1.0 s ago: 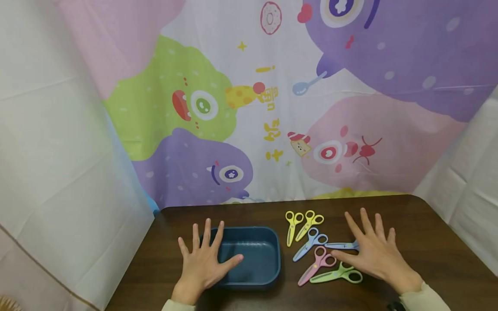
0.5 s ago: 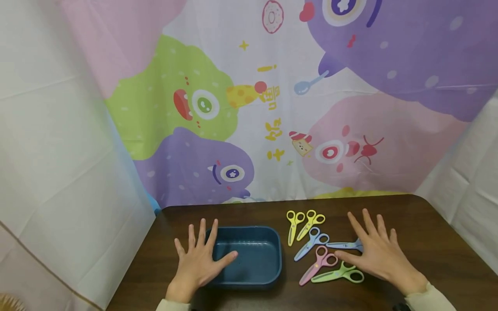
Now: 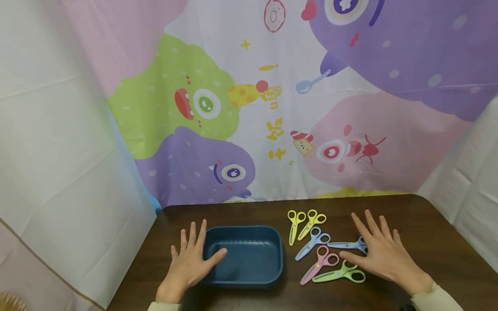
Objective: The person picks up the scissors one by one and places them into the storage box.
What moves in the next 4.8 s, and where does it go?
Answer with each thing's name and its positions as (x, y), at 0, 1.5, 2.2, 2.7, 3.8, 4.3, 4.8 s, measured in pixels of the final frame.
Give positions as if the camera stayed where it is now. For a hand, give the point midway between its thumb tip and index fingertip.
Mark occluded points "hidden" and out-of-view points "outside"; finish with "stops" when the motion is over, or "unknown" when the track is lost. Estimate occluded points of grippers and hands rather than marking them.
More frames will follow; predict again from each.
left hand: (215, 229) (195, 231) (193, 234) (196, 235) (203, 246) stops
right hand: (339, 228) (348, 222) (354, 220) (357, 222) (357, 229) (355, 231) (355, 236)

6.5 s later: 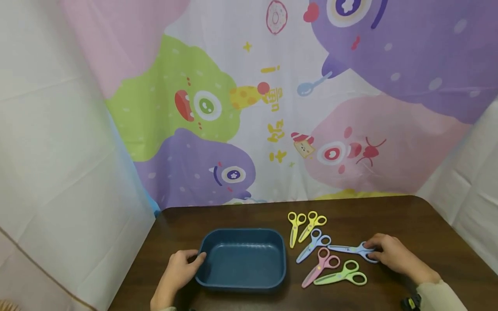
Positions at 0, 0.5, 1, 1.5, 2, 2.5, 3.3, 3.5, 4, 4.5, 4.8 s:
light blue scissors: (353, 250) (357, 251) (356, 246) (357, 242) (351, 238) (347, 236) (332, 231) (327, 229) (310, 230) (301, 229) (295, 229)
right hand: (357, 246) (359, 247) (359, 243) (359, 238) (352, 233) (348, 228) (334, 223) (328, 221) (314, 219) (305, 218) (300, 219)

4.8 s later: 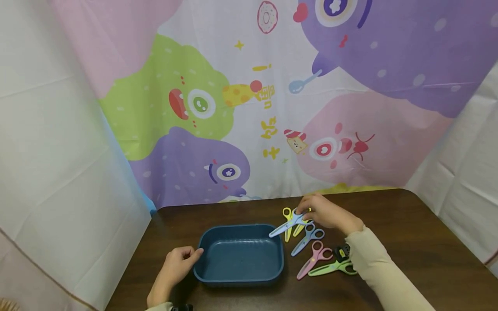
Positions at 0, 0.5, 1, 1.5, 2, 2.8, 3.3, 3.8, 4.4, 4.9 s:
light blue scissors: (289, 224) (281, 227) (273, 230) (269, 231) (265, 233) (261, 235) (257, 236) (255, 236) (252, 237) (250, 237)
right hand: (294, 214) (286, 219) (278, 220) (274, 221) (271, 221) (266, 222) (263, 224) (261, 225) (258, 225) (256, 225)

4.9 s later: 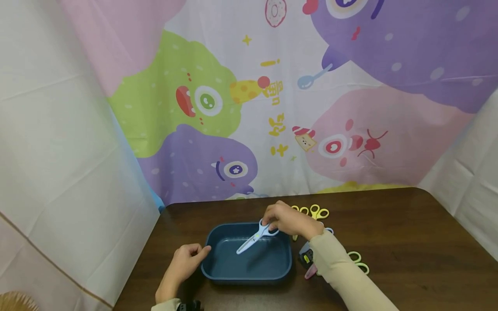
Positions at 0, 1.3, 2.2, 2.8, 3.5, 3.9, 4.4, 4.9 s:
light blue scissors: (257, 236) (250, 241) (246, 242) (239, 244) (236, 248) (233, 251) (230, 253) (230, 255)
right hand: (263, 223) (256, 228) (252, 229) (246, 230) (242, 234) (239, 236) (237, 240) (237, 241)

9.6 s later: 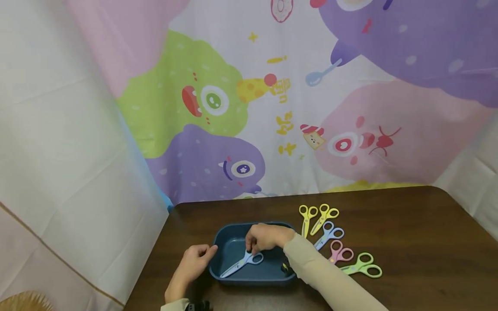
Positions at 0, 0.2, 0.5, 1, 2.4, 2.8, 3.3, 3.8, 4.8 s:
right hand: (248, 248) (249, 247) (246, 245) (243, 242) (259, 232) (271, 228) (289, 226) (298, 223) (321, 215)

